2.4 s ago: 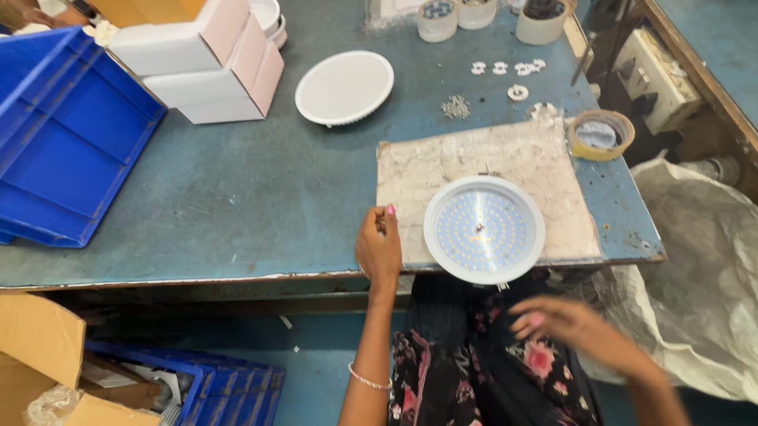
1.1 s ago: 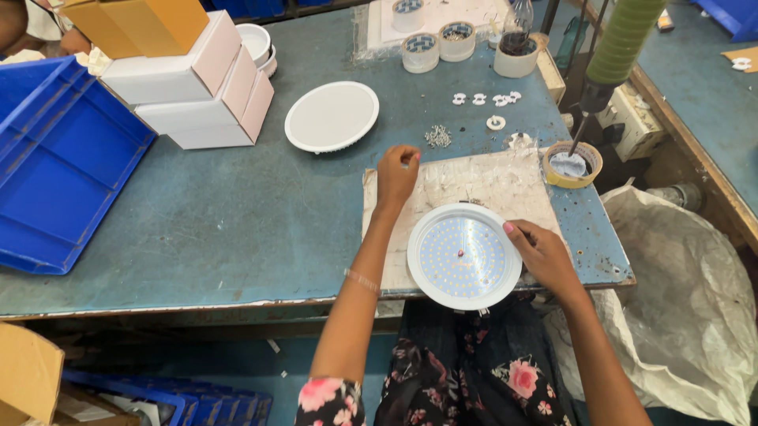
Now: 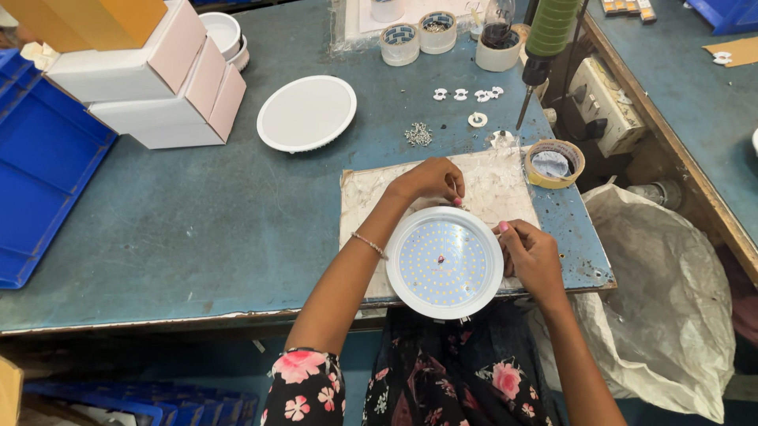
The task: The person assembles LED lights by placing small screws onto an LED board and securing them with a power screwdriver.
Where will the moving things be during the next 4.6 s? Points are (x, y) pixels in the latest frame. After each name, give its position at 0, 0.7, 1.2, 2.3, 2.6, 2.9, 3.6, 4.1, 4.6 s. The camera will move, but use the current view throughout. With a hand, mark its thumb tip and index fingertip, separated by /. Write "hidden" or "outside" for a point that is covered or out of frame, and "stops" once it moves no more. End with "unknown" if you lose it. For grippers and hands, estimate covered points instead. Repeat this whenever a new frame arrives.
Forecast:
green power screwdriver: (551, 30) (551, 30) hidden hidden hidden hidden hidden (374, 252) (382, 226)
small metal screw: hidden (406, 246) (440, 282) (443, 293) (440, 293) (436, 290) (423, 266) (407, 259) (407, 258)
left hand: (457, 202)/(458, 196) (401, 242)/(397, 239) (435, 290)/(434, 281) (446, 298)/(434, 266) (444, 297)/(430, 264) (440, 293)/(426, 260) (425, 269)/(414, 240) (406, 266)/(415, 222) (402, 256)/(402, 225)
right hand: (504, 225)/(492, 236) (603, 116)/(598, 119) unknown

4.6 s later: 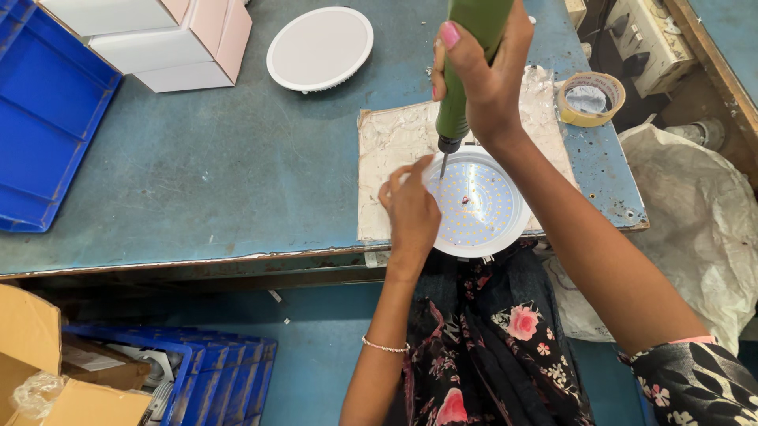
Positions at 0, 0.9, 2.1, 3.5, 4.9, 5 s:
green power screwdriver: (471, 47) (446, 30) (608, 30) (601, 30) (637, 107) (634, 108)
left hand: (426, 193)/(427, 160) (423, 181)/(417, 196) (423, 182)/(418, 192) (422, 175)/(416, 196) stops
right hand: (447, 29)/(459, 30) (403, 53)/(421, 21) (567, 15)/(573, 30) (543, 76)/(545, 53) (621, 135)/(603, 113) (616, 137)/(598, 111)

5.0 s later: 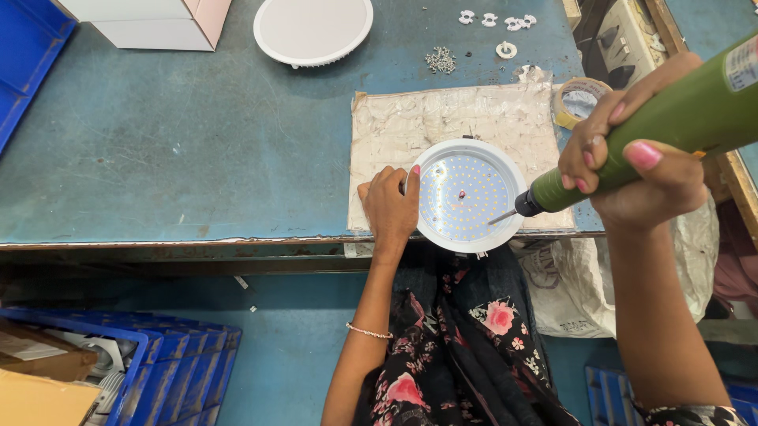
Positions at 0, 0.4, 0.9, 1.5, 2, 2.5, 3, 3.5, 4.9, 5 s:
round white LED light: (467, 195) (467, 195) (467, 195) (467, 195) (467, 195) (467, 195) (467, 195) (467, 195) (483, 226) (504, 233)
green power screwdriver: (657, 124) (648, 132) (631, 143) (584, 90) (566, 92) (511, 123) (566, 81) outside stops
left hand: (418, 171)/(410, 192) (418, 171)/(410, 192) (417, 170)/(410, 190) (416, 171)/(410, 190) (415, 170)/(410, 189) (417, 172)/(411, 189) (418, 172)/(412, 191) (419, 175)/(408, 196) (399, 177)/(400, 204) (400, 176)/(400, 205)
right hand: (645, 153)/(626, 123) (609, 166)/(603, 132) (565, 185)/(570, 150) (528, 131)/(531, 105) (499, 123)/(503, 113) (438, 143)/(452, 150) (509, 97)/(516, 105) (653, 158)/(671, 133) (539, 235)/(532, 228) (563, 240)/(552, 232)

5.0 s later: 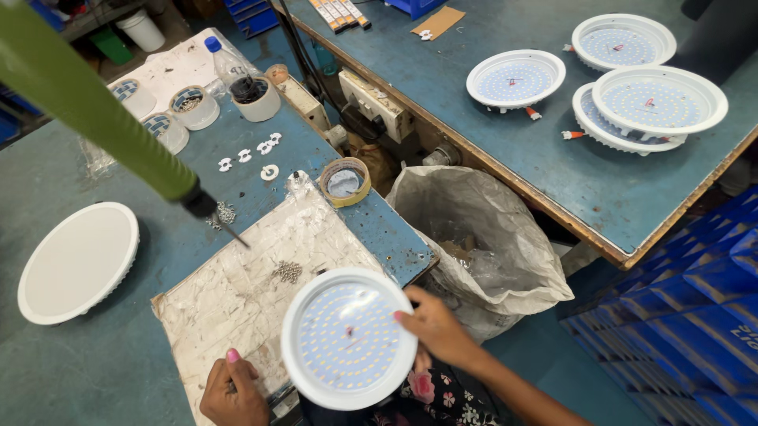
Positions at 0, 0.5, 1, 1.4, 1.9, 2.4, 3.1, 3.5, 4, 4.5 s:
round white LED light: (349, 338) (633, 87) (626, 43) (627, 37) hidden hidden hidden hidden hidden hidden
round white LED light: (515, 78) (515, 78) (515, 78) (515, 78) (516, 91) (432, 178) (256, 361) (263, 357) stops
left hand: (231, 351)/(254, 370) (237, 347)/(256, 365) (234, 354)/(254, 374) (237, 347)/(257, 366) (239, 351)/(249, 367) (222, 364)/(252, 351) (248, 363)/(240, 330) (248, 362)/(238, 332) (248, 353)/(236, 331) (246, 353)/(236, 329)
right hand: (395, 314)/(390, 305) (685, 114)/(683, 126) (657, 44)/(653, 51) (623, 47)/(647, 34) (514, 112)/(548, 88) unknown

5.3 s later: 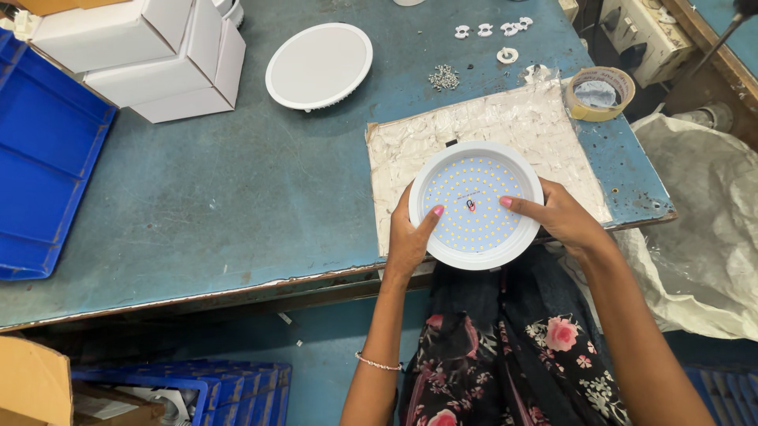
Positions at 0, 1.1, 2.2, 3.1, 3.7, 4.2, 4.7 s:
round white LED light: (476, 205) (454, 199) stops
green power screwdriver: (744, 9) (744, 9) (744, 9) (744, 9) (686, 16) (628, 23) (651, 19)
small metal screw: hidden hidden hidden hidden (441, 213) (492, 213) (496, 209)
left hand: (445, 207)/(430, 179) (408, 193)/(402, 185) (507, 127)/(513, 133) (440, 147)/(435, 147) (438, 219)/(434, 216) (491, 219)/(485, 212) (499, 217)/(493, 207)
right hand: (504, 204)/(501, 187) (521, 190)/(501, 186) (567, 165)/(535, 172) (570, 156)/(552, 162) unknown

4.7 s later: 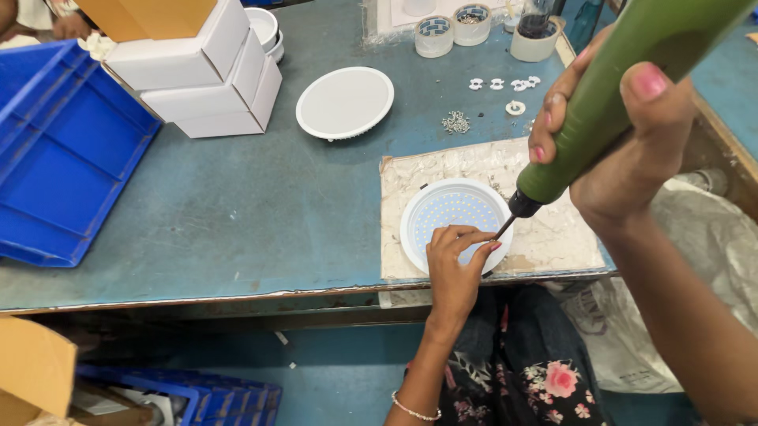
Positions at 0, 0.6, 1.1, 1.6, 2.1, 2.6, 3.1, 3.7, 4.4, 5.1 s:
green power screwdriver: (616, 89) (605, 95) (607, 94) (609, 93) (614, 94) (603, 92) (597, 94) (584, 100) (575, 90) outside
small metal screw: (494, 239) (484, 236) (483, 236) (484, 235) (487, 232) (494, 227) (492, 221) (485, 217) (494, 232) hidden
left hand: (496, 246)/(492, 238) (490, 242)/(485, 237) (492, 241)/(480, 237) (491, 241)/(482, 236) (491, 237)/(488, 228) (475, 241)/(479, 216) (475, 244)/(481, 217) (472, 242)/(480, 218) (472, 246)/(479, 222) (491, 179)/(480, 164)
right hand: (649, 80)/(587, 86) (664, 82)/(592, 90) (671, 80)/(593, 92) (666, 86)/(589, 91) (680, 73)/(600, 84) (625, 84)/(580, 89) (597, 98)/(566, 97) (521, 114)/(534, 113) (526, 106)/(540, 106) (741, 108)/(737, 99)

